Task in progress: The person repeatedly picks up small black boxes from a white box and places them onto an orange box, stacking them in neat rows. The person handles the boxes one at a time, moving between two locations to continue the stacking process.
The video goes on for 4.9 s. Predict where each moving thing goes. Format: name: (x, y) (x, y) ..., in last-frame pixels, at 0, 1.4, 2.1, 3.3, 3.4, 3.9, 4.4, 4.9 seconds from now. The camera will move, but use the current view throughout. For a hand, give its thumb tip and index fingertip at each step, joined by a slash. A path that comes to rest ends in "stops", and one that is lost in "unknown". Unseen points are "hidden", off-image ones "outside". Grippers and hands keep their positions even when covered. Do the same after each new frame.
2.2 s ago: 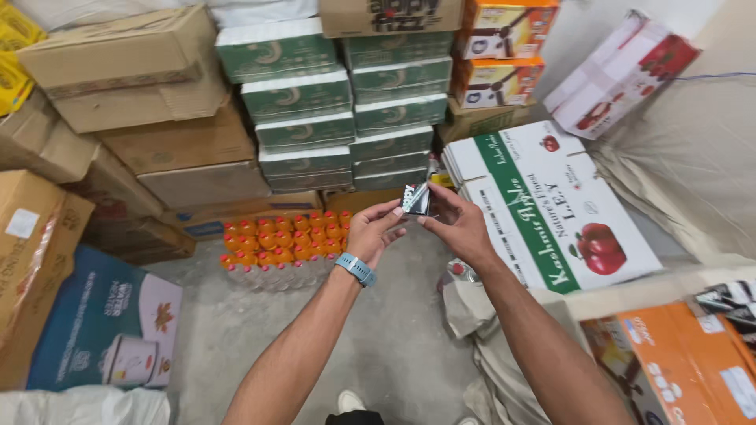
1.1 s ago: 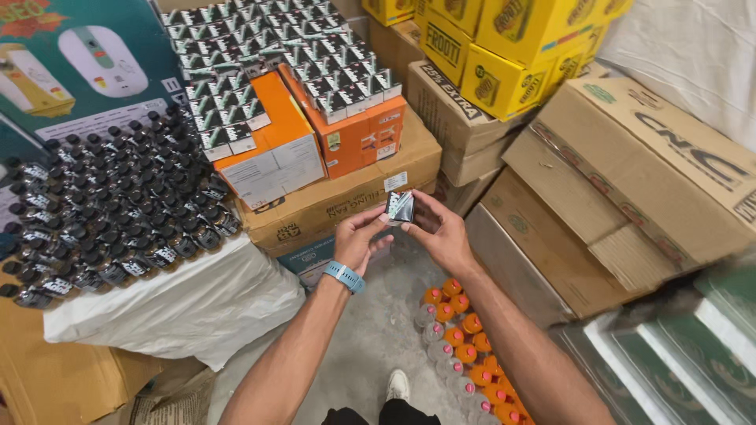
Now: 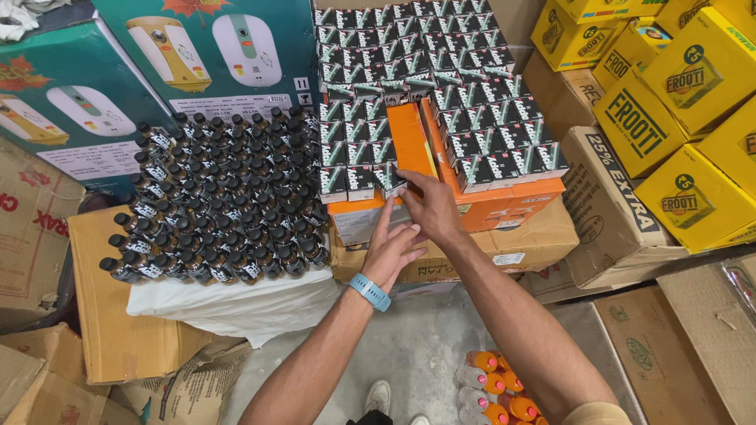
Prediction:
small black drink carton: (389, 178) (376, 190) stops
left hand: (418, 227)/(390, 195) (421, 295)/(412, 225) outside unknown
right hand: (400, 193)/(396, 174) (462, 275)/(475, 224) outside unknown

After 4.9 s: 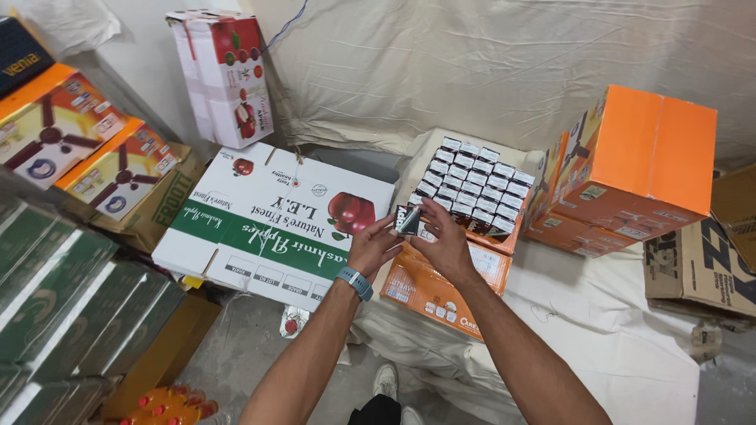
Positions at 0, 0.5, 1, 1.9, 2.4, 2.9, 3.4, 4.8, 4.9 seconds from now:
small black drink carton: (408, 220) (305, 268) outside hidden hidden hidden hidden hidden hidden
left hand: (396, 233)/(394, 215) (303, 284)/(293, 260) outside unknown
right hand: (407, 241)/(423, 198) (316, 290)/(314, 244) outside unknown

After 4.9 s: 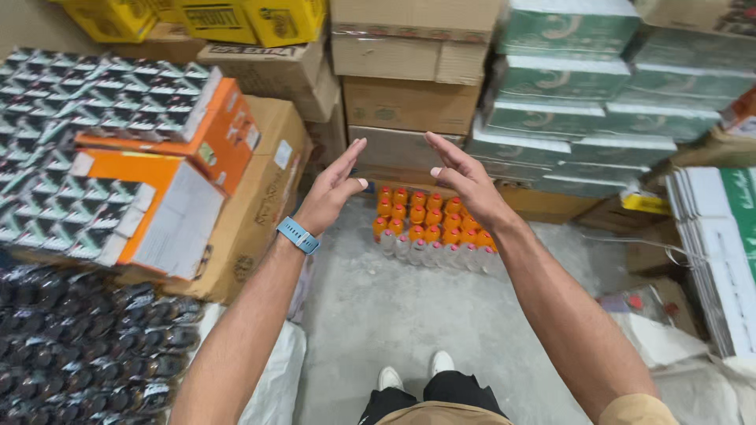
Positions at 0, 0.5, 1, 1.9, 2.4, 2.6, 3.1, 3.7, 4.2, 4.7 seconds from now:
small black drink carton: hidden outside outside outside outside outside outside outside (716, 184) (440, 150)
left hand: (365, 183)/(366, 139) (707, 288)/(739, 236) outside outside outside outside outside outside (688, 200)/(670, 178) (435, 169)/(413, 158)
right hand: (435, 174)/(428, 133) outside outside outside outside outside outside outside (716, 213)/(733, 169) (457, 170)/(447, 126)

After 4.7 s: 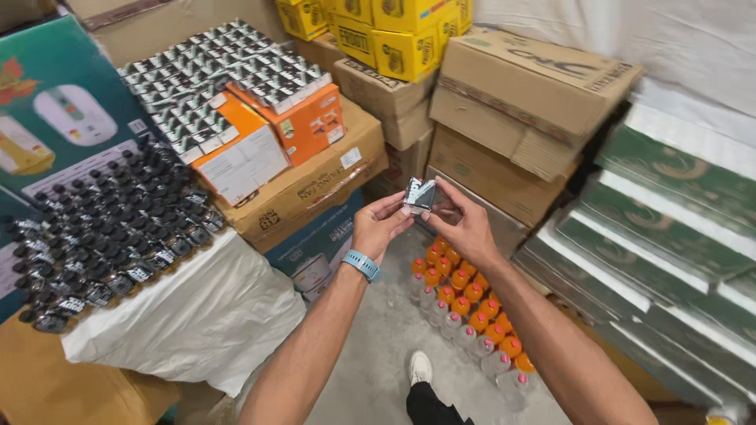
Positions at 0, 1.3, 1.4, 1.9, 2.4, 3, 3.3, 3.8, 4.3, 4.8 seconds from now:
small black drink carton: (419, 195) (230, 102) (227, 103) (230, 113) (221, 105) (221, 105) (221, 105) hidden hidden hidden
left hand: (412, 210)/(404, 192) (248, 97)/(237, 109) (241, 96)/(231, 112) (232, 91)/(222, 113) (243, 91)/(228, 77) (289, 156)/(294, 114) (360, 211)/(379, 173) (531, 397)/(594, 370) outside unknown
right hand: (423, 218)/(437, 179) (246, 116)/(236, 96) (246, 115)/(234, 97) (248, 122)/(243, 113) (243, 89)/(229, 71) (340, 145)/(341, 115) (406, 211)/(420, 178) outside outside unknown

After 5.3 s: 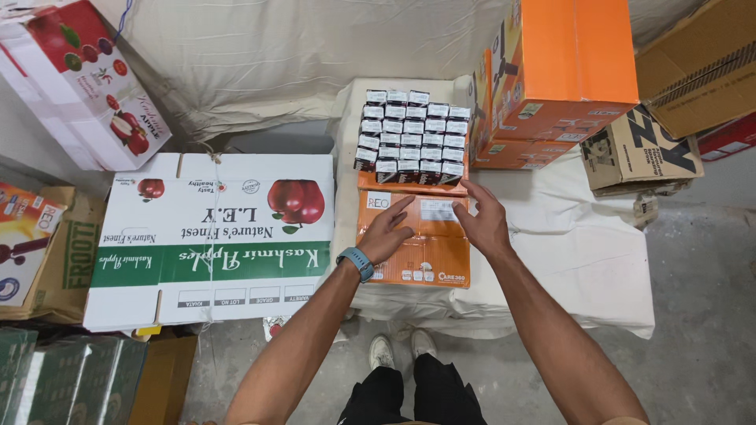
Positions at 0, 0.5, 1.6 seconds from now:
small black drink carton: (451, 172) (451, 174) (457, 189)
left hand: (412, 237)/(414, 195) (459, 215)/(445, 179) (449, 198)/(441, 178)
right hand: (456, 207)/(460, 180) (453, 200)/(450, 173) (470, 193)/(467, 174)

